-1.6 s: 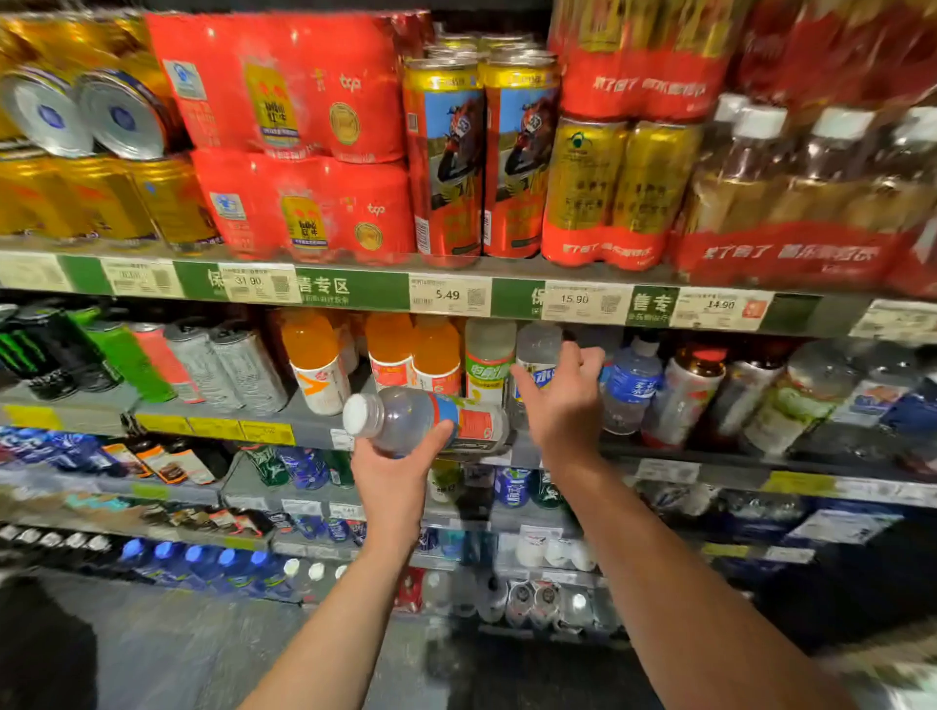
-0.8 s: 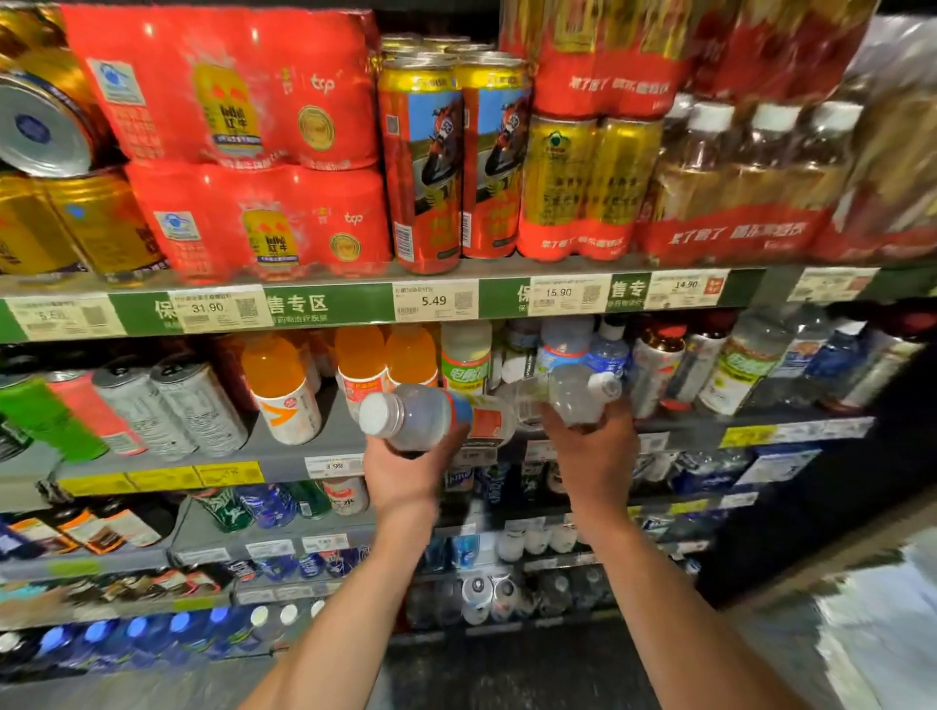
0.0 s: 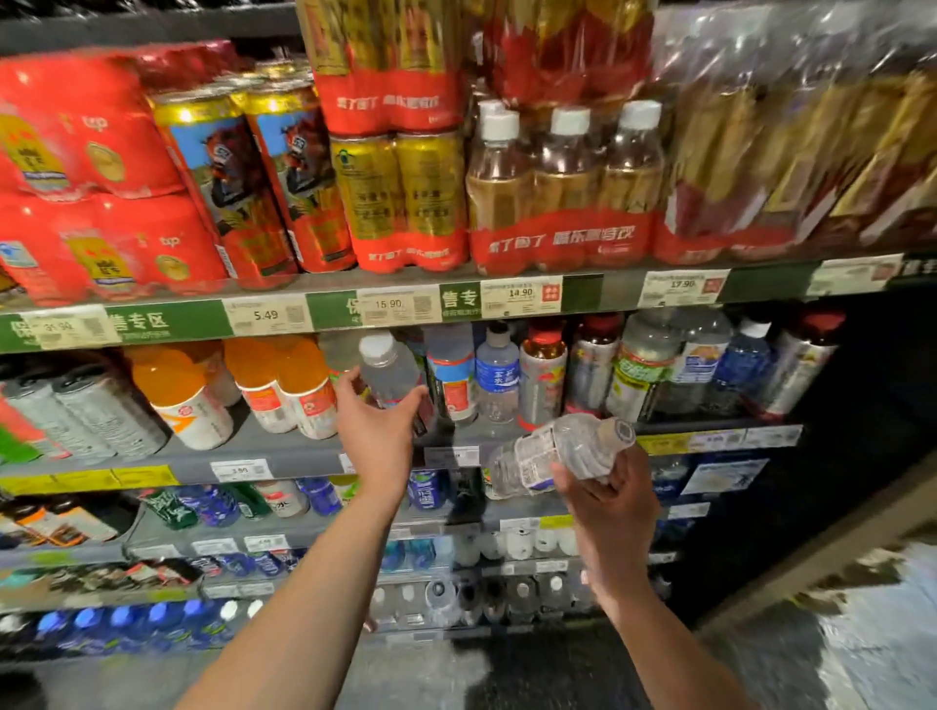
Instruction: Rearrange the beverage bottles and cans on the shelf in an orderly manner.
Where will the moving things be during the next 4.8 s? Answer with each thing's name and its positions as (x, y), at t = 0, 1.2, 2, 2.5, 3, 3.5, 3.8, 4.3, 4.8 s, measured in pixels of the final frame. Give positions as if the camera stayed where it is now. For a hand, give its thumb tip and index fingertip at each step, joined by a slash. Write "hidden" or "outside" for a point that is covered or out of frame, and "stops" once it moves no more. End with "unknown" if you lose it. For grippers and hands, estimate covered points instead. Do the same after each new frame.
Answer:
clear bottle with navy and yellow lettering: (559, 454) (628, 464) (750, 439) (811, 442) (869, 467) (888, 416) (840, 367) (778, 351) (803, 350)
red-capped bottle with silver label: (792, 365) (792, 365) (792, 365) (792, 365) (799, 355) (804, 383) (747, 378) (684, 408) (656, 419)
left hand: (422, 384)/(366, 372) (548, 420)/(523, 398) (672, 392)/(638, 399) (705, 377)/(690, 395) (838, 358)/(775, 337) (853, 391)/(785, 368) (777, 373)/(718, 351) (707, 401)/(660, 385) (666, 409)/(645, 388)
right hand: (556, 465)/(593, 429) (621, 472)/(659, 464) (765, 444)/(816, 410) (850, 443)/(877, 418) (897, 472)/outside (921, 426)/outside (852, 371)/(918, 330) (792, 341)/(818, 323) (808, 366)/(848, 347)

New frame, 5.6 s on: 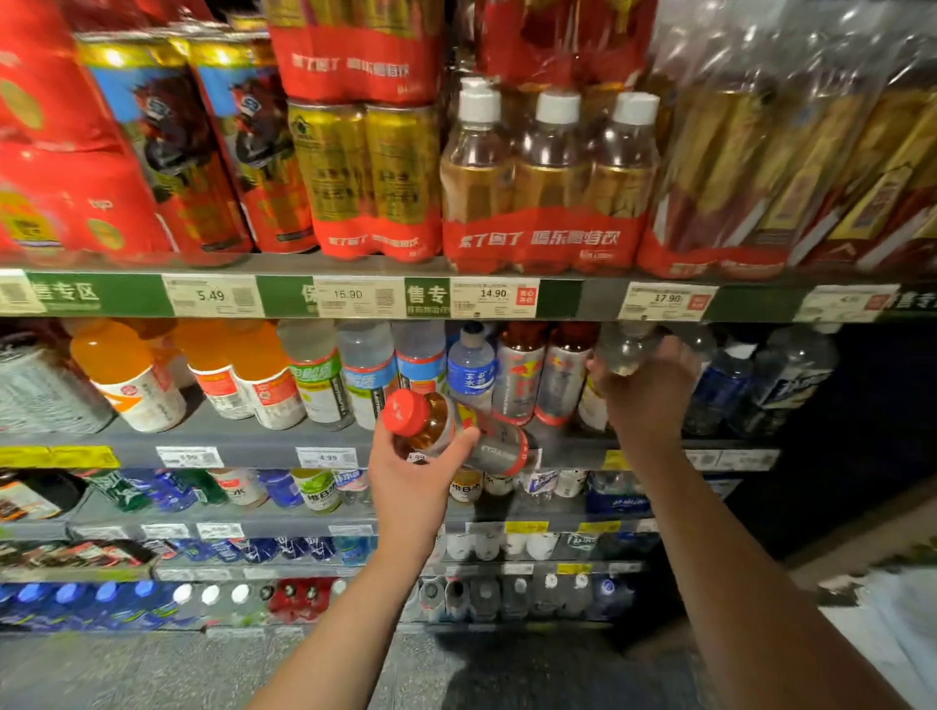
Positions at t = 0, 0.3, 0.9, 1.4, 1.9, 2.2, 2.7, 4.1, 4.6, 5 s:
red-capped bottle with silver label: (460, 432) (493, 419) (605, 378) (614, 367) stops
cloudy bottle with green label: (615, 369) (638, 391) (766, 457) (779, 476) (766, 482) (730, 473) (661, 459) (479, 373) (471, 369) (470, 372)
small blue-label Pocari Sweat bottle: (471, 366) (471, 366) (471, 366) (471, 366) (471, 366) (471, 366) (474, 362) (324, 443) (338, 446) (413, 442)
left hand: (476, 432)/(426, 399) (511, 427)/(470, 401) (644, 381)/(590, 355) (647, 369)/(599, 347) (638, 378)/(596, 352) (533, 394)/(512, 386) (503, 381)/(468, 353) (331, 445)/(293, 420) (344, 456)/(302, 416) (424, 462)/(407, 422)
right hand: (592, 360)/(640, 357) (606, 393)/(670, 375) (744, 471)/(808, 439) (764, 505)/(819, 460) (748, 514)/(815, 465) (717, 495)/(772, 453) (649, 478)/(700, 427) (450, 381)/(494, 353) (443, 357)/(491, 352) (413, 490)/(438, 420)

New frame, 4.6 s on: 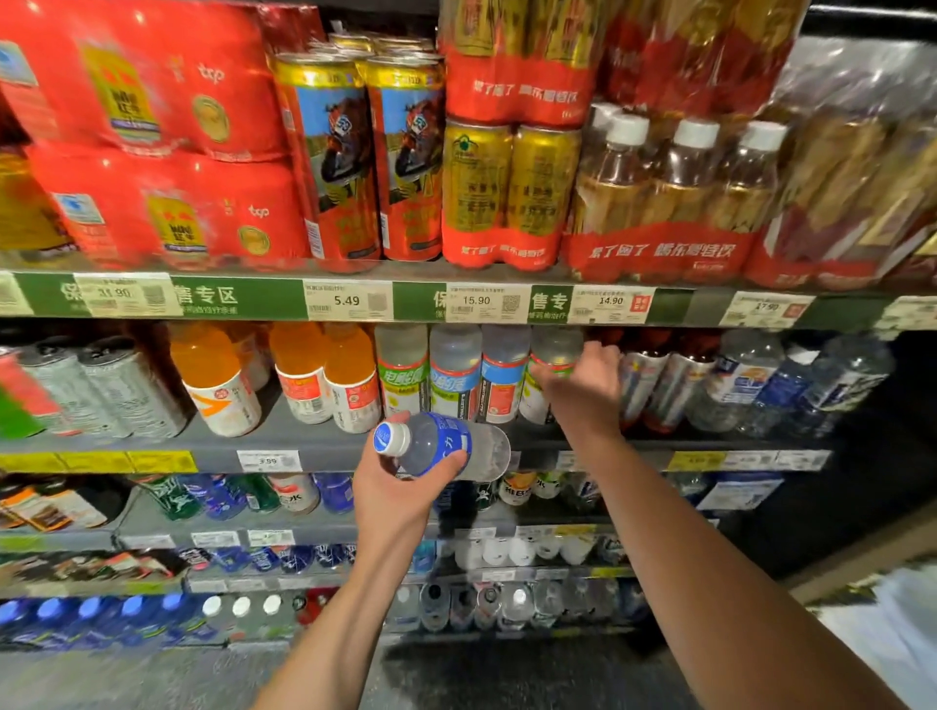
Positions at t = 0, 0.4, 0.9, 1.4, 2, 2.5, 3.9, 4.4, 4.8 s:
small blue-label Pocari Sweat bottle: (442, 447) (528, 441) (744, 455) outside (917, 485) (881, 445) (753, 392) (774, 382) (774, 382)
clear bottle with white, orange and blue label: (736, 381) (736, 381) (736, 381) (736, 381) (746, 373) (748, 402) (706, 425) (728, 411) (730, 395)
left hand: (459, 455)/(415, 417) (555, 459)/(522, 422) (807, 487)/(752, 428) (857, 388)/(837, 365) (782, 384)/(737, 353) (795, 414)/(734, 377) (756, 436)/(688, 409) (781, 424)/(710, 387) (776, 404)/(710, 358)
right hand: (533, 362)/(576, 357) (530, 487)/(544, 421) (714, 499)/(726, 460) (926, 488)/outside (876, 499)/outside (857, 456)/(884, 425) (732, 402)/(780, 387) (764, 394)/(803, 391) (820, 384)/(862, 372)

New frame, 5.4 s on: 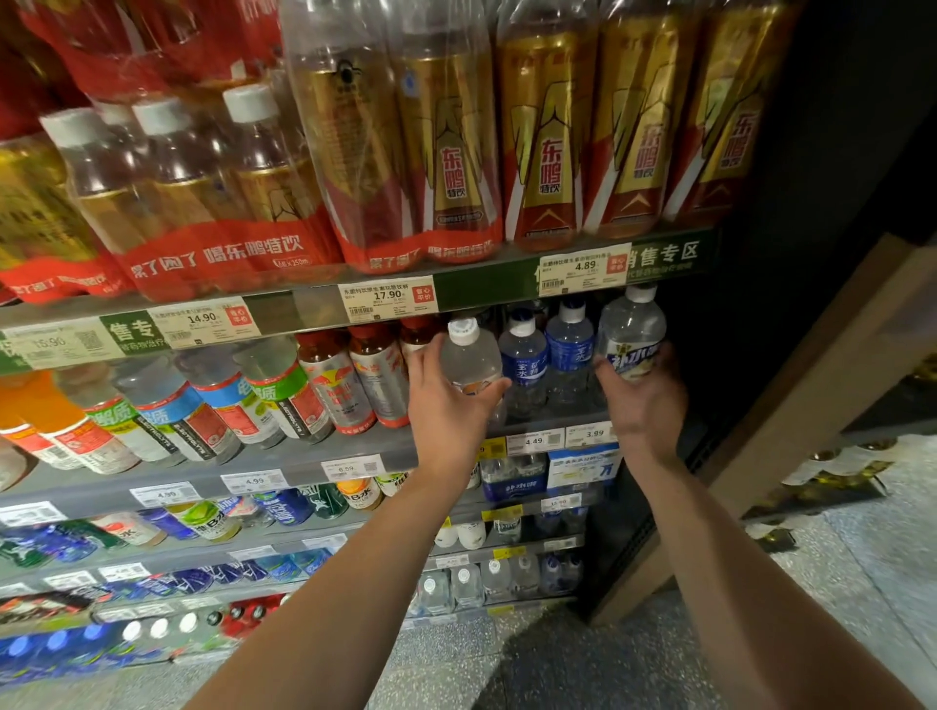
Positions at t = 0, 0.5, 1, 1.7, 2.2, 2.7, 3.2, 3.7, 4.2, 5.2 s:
clear bottle with navy and yellow lettering: (630, 344) (642, 355) (665, 416) (698, 467) (711, 463) (692, 465) (661, 440) (551, 364) (530, 354) (530, 359)
small blue-label Pocari Sweat bottle: (523, 363) (523, 363) (523, 363) (523, 363) (523, 363) (537, 336) (575, 359) (577, 353) stops
small blue-label Pocari Sweat bottle: (570, 353) (570, 353) (570, 353) (591, 350) (630, 358) stops
left hand: (508, 377)/(442, 331) (510, 370)/(444, 333) (565, 378)/(530, 341) (590, 327)/(582, 321) (626, 334)/(611, 305) (554, 369)/(535, 320) (580, 353)/(562, 310) (476, 393)/(455, 375) (476, 393)/(455, 380) (529, 392)/(505, 419)
right hand: (598, 356)/(635, 352) (605, 365)/(649, 356) (625, 442)/(685, 408) (651, 500)/(722, 464) (661, 495)/(733, 459) (651, 498)/(709, 457) (624, 473)/(669, 434) (521, 387)/(563, 360) (501, 368)/(556, 353) (610, 393)/(659, 362)

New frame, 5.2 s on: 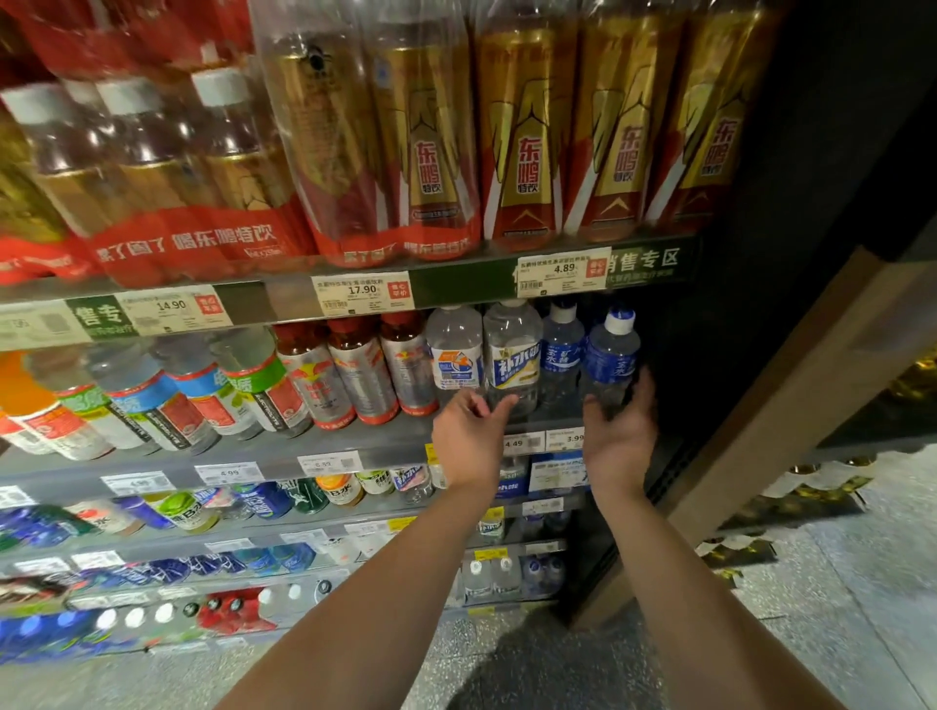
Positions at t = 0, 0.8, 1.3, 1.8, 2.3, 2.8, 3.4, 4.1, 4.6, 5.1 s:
cloudy bottle with blue and red label: (151, 398) (151, 398) (151, 398) (151, 398) (151, 398) (151, 398) (157, 390) outside outside (80, 449)
cloudy bottle with green label: (263, 382) (263, 382) (263, 382) (250, 380) (260, 381) (209, 412) (231, 429) (152, 410) (155, 392) (155, 390)
cloudy bottle with green label: (92, 403) (92, 403) (92, 403) (93, 391) (69, 405) (82, 396) stops
left hand: (510, 395)/(483, 420) (222, 415)/(187, 425) (100, 396)/(34, 380) (97, 380)/(58, 385) (83, 392)/(35, 370) (85, 384)/(35, 391) (154, 381)/(104, 377) outside outside (89, 471)/(48, 413)
right hand: (591, 398)/(641, 370) (303, 419)/(319, 396) (204, 384)/(252, 350) (189, 363)/(233, 370) (203, 395)/(247, 353) (117, 428)/(187, 376) (146, 450)/(209, 403) (75, 442)/(131, 381) (75, 387)/(138, 382) (35, 497)/(51, 424)

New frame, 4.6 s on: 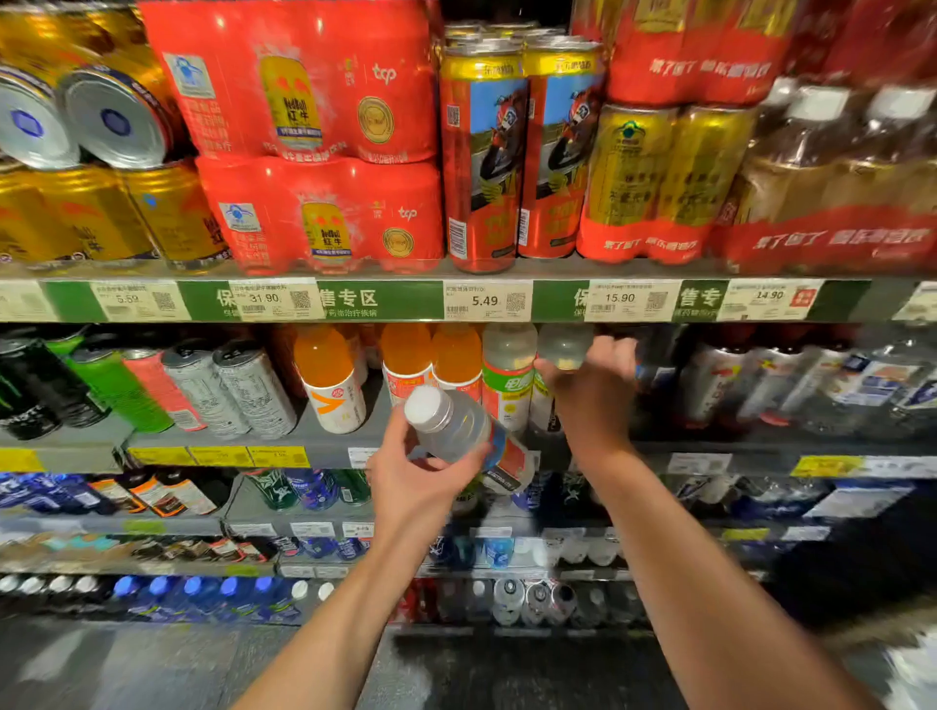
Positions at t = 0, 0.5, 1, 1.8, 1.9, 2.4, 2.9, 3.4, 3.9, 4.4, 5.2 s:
cloudy bottle with blue and red label: (471, 439) (581, 420) (718, 380) (670, 372) (673, 372) (666, 376) (666, 376) hidden hidden hidden hidden
clear bottle with dark green label: hidden hidden hidden hidden hidden (271, 478) (271, 478) (271, 478) (271, 478) (265, 465) (174, 529)
blue drink bottle: hidden hidden hidden hidden hidden (309, 479) (309, 479) (309, 479) (309, 479) (307, 467) (251, 468)
left hand: (492, 452)/(443, 395) (611, 441)/(573, 382) (564, 393)/(526, 387) (559, 408)/(492, 383) (551, 418)/(491, 391) (416, 499)/(355, 476) (305, 593)/(256, 559) (279, 577)/(242, 558) (268, 509)/(249, 494) (279, 484)/(249, 459) (214, 532)/(182, 524)
right hand: (533, 360)/(585, 362) (576, 460)/(591, 392) (684, 401)/(739, 356) (659, 382)/(704, 358) (663, 395)/(706, 368) (468, 494)/(490, 457) (348, 589)/(368, 572) (321, 559)/(343, 543) (297, 513)/(328, 493) (286, 486)/(330, 465) (266, 494)/(283, 470)

